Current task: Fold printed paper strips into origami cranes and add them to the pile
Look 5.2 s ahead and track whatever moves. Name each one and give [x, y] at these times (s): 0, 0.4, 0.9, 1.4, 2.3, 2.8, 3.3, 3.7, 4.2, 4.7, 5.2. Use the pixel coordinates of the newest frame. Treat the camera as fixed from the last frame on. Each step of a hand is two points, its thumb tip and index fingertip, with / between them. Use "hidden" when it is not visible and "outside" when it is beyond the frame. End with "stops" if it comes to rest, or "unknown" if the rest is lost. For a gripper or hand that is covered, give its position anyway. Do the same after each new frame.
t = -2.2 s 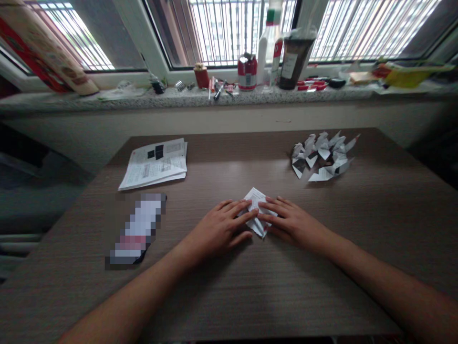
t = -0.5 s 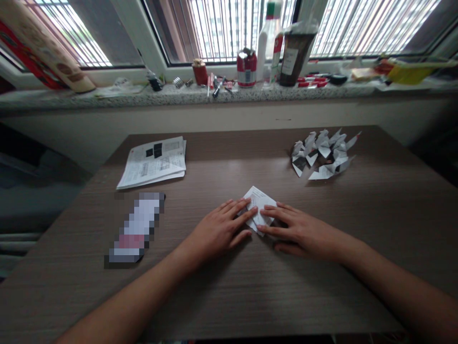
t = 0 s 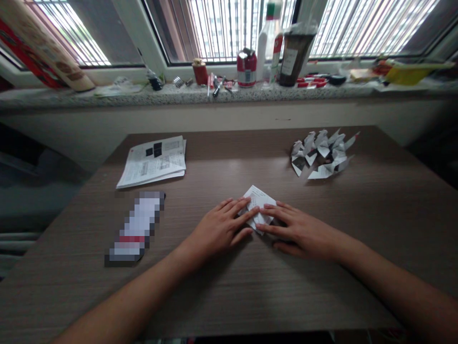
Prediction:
left hand: [252, 233]/[260, 209] [254, 235]/[260, 209] [252, 233]/[260, 210] [249, 233]/[257, 212] [248, 231]/[254, 209] [252, 234]/[257, 213] [259, 246]/[262, 217] [263, 249]/[262, 219] [263, 250]/[263, 221] [262, 247]/[262, 216] [260, 236]/[257, 220]
right hand: [277, 246]/[257, 230] [274, 250]/[256, 230] [280, 258]/[258, 236] [271, 247]/[255, 221] [267, 247]/[253, 222] [276, 226]/[265, 206] [278, 212]/[269, 198] [267, 207]/[269, 209] [268, 191]/[270, 195] [267, 186]/[269, 189] [264, 201]/[267, 202]

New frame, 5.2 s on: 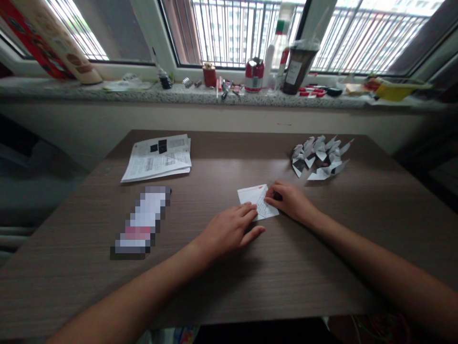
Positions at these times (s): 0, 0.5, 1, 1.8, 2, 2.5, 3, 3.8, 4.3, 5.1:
left hand: [265, 230]/[261, 216] [262, 230]/[261, 216] [261, 233]/[260, 220] [257, 233]/[260, 219] [256, 233]/[260, 218] [253, 232]/[257, 215] [253, 232]/[257, 216] [249, 226]/[257, 213] [251, 219]/[255, 211] [241, 205]/[246, 201]
right hand: [267, 200]/[269, 200] [267, 214]/[269, 215] [266, 222]/[267, 220] [273, 226]/[264, 223] [275, 230]/[263, 225] [274, 232]/[262, 224] [270, 235]/[259, 204] [270, 218]/[263, 192] [270, 224]/[260, 204] [278, 210]/[266, 202]

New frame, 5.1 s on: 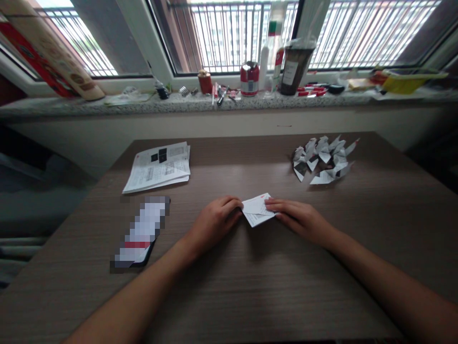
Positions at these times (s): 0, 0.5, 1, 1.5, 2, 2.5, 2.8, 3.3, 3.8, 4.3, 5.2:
left hand: [240, 214]/[245, 209] [240, 207]/[242, 207] [241, 210]/[240, 209] [250, 228]/[261, 214] [251, 230]/[261, 216] [251, 230]/[261, 221] [252, 232]/[260, 225] [252, 237]/[261, 230] [253, 245]/[261, 236] [253, 240]/[264, 229] [256, 247]/[269, 230]
right hand: [279, 218]/[266, 210] [283, 208]/[276, 206] [276, 208]/[271, 201] [273, 211]/[268, 205] [278, 209]/[270, 202] [282, 212]/[275, 209] [279, 211]/[273, 209] [270, 207]/[267, 208] [263, 205]/[264, 205] stops

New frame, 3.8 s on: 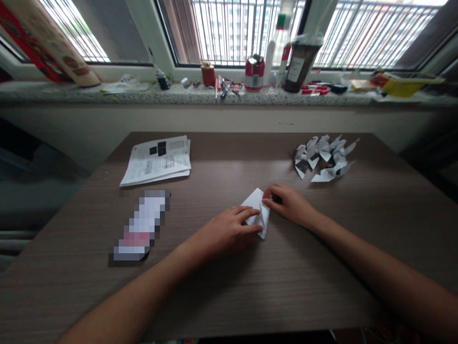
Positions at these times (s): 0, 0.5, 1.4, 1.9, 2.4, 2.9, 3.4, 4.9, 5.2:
left hand: [255, 240]/[262, 231] [255, 235]/[265, 225] [258, 242]/[271, 226] [255, 241]/[270, 226] [252, 252]/[268, 234] [252, 247]/[268, 233] [258, 251]/[271, 228] [261, 249]/[270, 224] [257, 254]/[270, 233]
right hand: [265, 201]/[266, 201] [264, 201]/[265, 202] [263, 200]/[266, 201] [266, 199]/[265, 200] [272, 219]/[260, 210] [273, 219]/[260, 209] [274, 220]/[261, 209] [282, 228]/[267, 213] [283, 232]/[267, 216]

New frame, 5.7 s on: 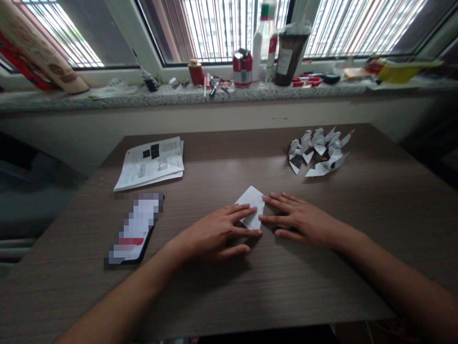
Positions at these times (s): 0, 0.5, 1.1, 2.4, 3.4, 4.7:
left hand: [247, 253]/[261, 237] [248, 257]/[263, 229] [249, 254]/[262, 228] [252, 243]/[260, 215] [251, 244]/[261, 220] [252, 244]/[261, 219]
right hand: [279, 236]/[262, 221] [278, 237]/[260, 221] [277, 234]/[261, 210] [275, 214]/[264, 194] [271, 223]/[260, 199] [267, 226]/[255, 203]

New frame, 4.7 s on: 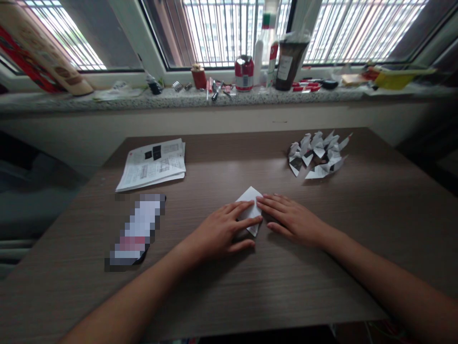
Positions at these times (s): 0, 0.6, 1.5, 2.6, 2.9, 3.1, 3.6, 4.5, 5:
left hand: [253, 245]/[262, 220] [244, 228]/[252, 213] [244, 216]/[246, 211] [246, 213]/[248, 207] [247, 211]/[249, 202] [248, 210]/[250, 202] [248, 207]/[250, 201] [250, 228]/[253, 217] [252, 243]/[258, 219]
right hand: [268, 228]/[256, 204] [269, 227]/[255, 211] [266, 232]/[257, 214] [271, 236]/[258, 224] [271, 237]/[256, 222] [271, 237]/[255, 222] [269, 236]/[255, 222] [270, 240]/[254, 224] [264, 223]/[253, 209]

